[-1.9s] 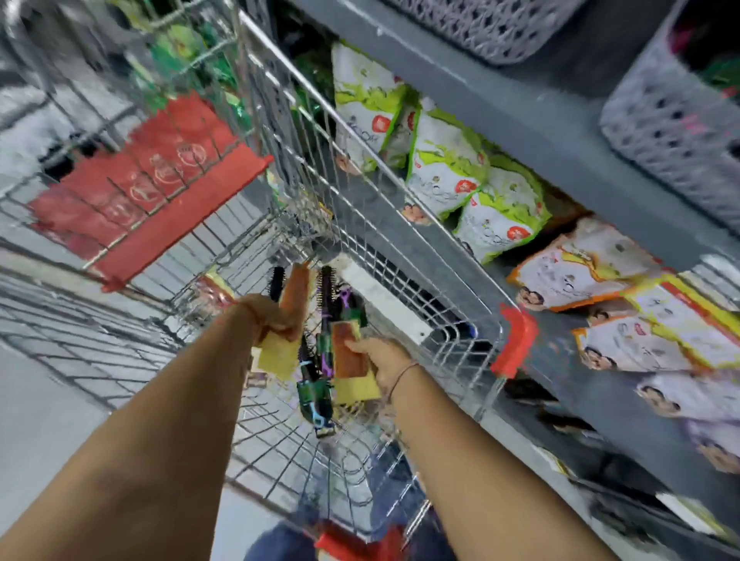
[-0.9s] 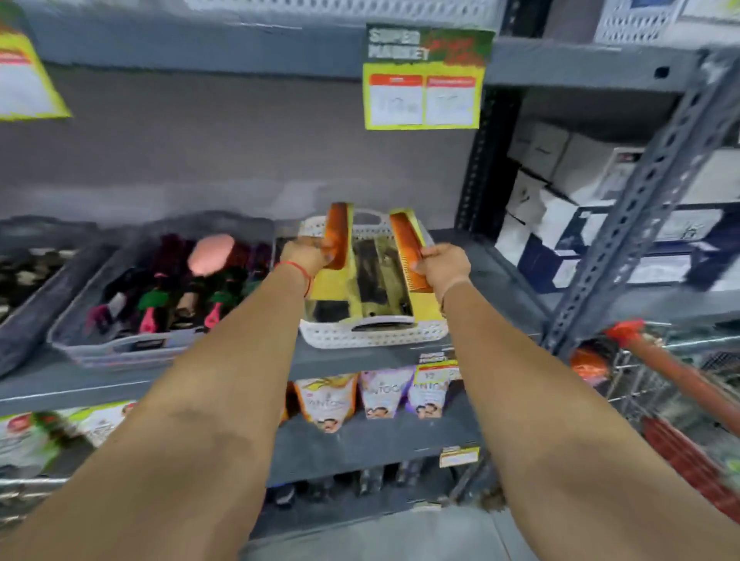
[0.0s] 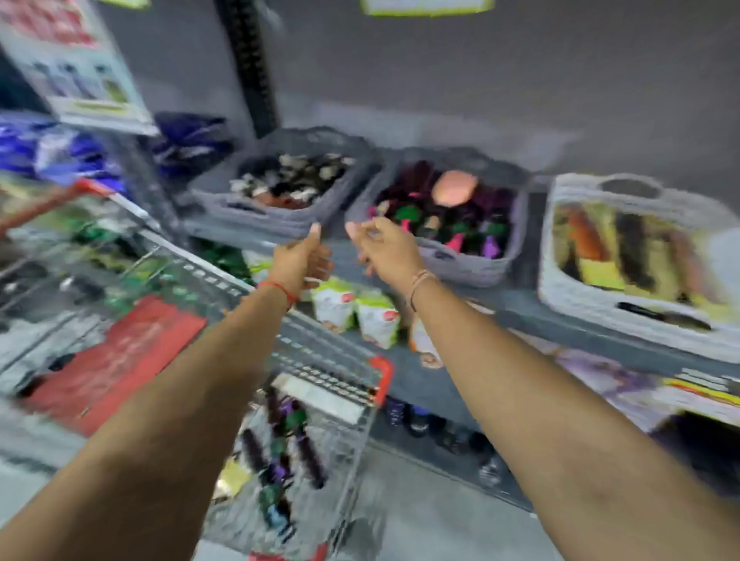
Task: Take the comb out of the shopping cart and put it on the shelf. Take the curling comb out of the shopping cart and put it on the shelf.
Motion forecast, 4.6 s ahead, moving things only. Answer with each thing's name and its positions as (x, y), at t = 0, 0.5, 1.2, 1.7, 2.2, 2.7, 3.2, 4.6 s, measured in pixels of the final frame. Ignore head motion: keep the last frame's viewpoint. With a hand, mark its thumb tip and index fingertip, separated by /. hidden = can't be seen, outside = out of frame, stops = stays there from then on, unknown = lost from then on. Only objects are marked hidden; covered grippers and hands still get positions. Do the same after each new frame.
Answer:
purple and black round curling brush: (277, 440) (277, 440) (270, 434) (212, 369) (262, 418) (261, 417) (261, 417) (266, 406)
purple and black round curling brush: (303, 442) (303, 442) (303, 442) (303, 442) (299, 429) (312, 437) (293, 387) (284, 393)
left hand: (316, 222)/(332, 255) (234, 413)/(231, 419) (273, 422)/(286, 417) (204, 362)/(191, 364) (271, 425)/(283, 429) (272, 438)/(246, 446) (250, 432)/(240, 444) (292, 416)/(270, 426)
right hand: (344, 226)/(355, 242) (280, 383)/(292, 384) (298, 412)/(290, 387) (296, 400)/(296, 393) (302, 405)/(303, 399) (301, 410)/(292, 417) (291, 358)/(294, 362) (303, 408)/(304, 397)

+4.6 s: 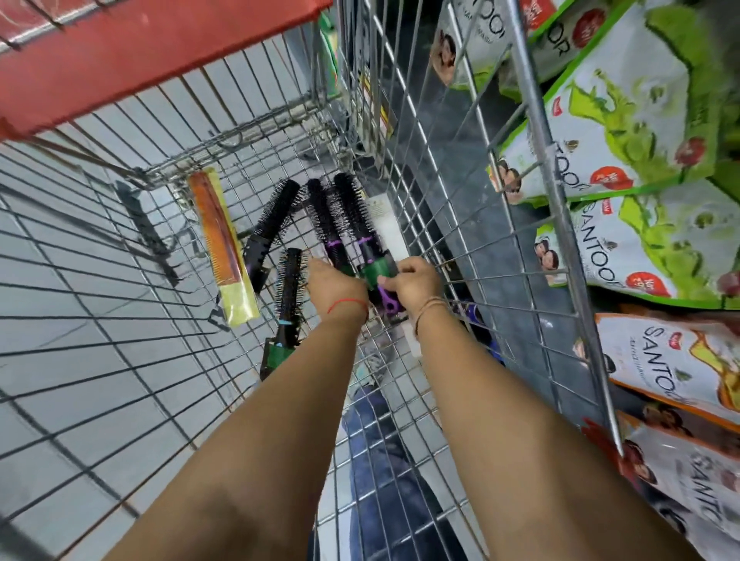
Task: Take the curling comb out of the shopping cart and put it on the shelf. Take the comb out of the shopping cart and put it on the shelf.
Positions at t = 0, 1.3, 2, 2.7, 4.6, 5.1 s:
orange comb in yellow packet with white back: (390, 231) (390, 231) (390, 231) (390, 231) (719, 435) hidden

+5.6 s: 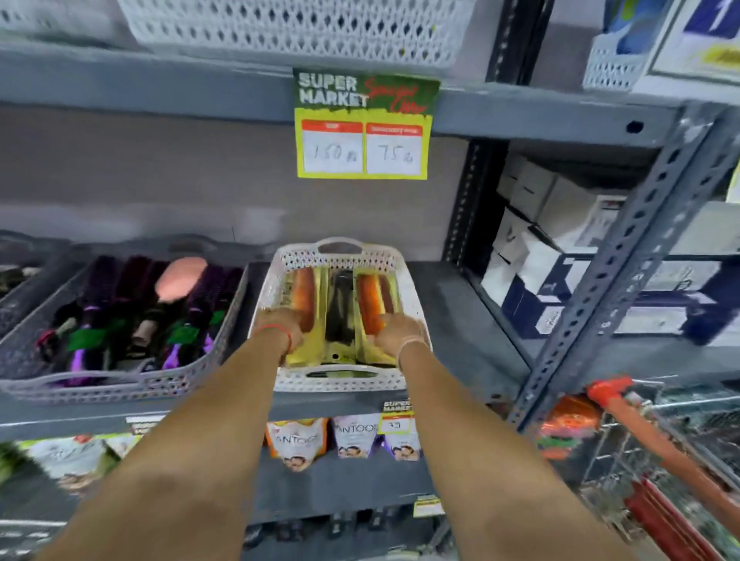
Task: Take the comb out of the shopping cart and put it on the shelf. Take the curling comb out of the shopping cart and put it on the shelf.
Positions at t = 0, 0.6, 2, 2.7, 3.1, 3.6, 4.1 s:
orange comb in yellow packet with white back: (373, 310) (355, 310) stops
blue and black round curling brush: outside outside outside outside outside (50, 295) (194, 297)
purple and black round curling brush: hidden hidden outside outside outside outside (124, 313)
left hand: (299, 326)/(294, 312) outside outside outside outside outside (121, 328)/(103, 324)
right hand: (371, 331)/(382, 316) outside outside outside outside (13, 342)/outside (158, 326)/(169, 314)

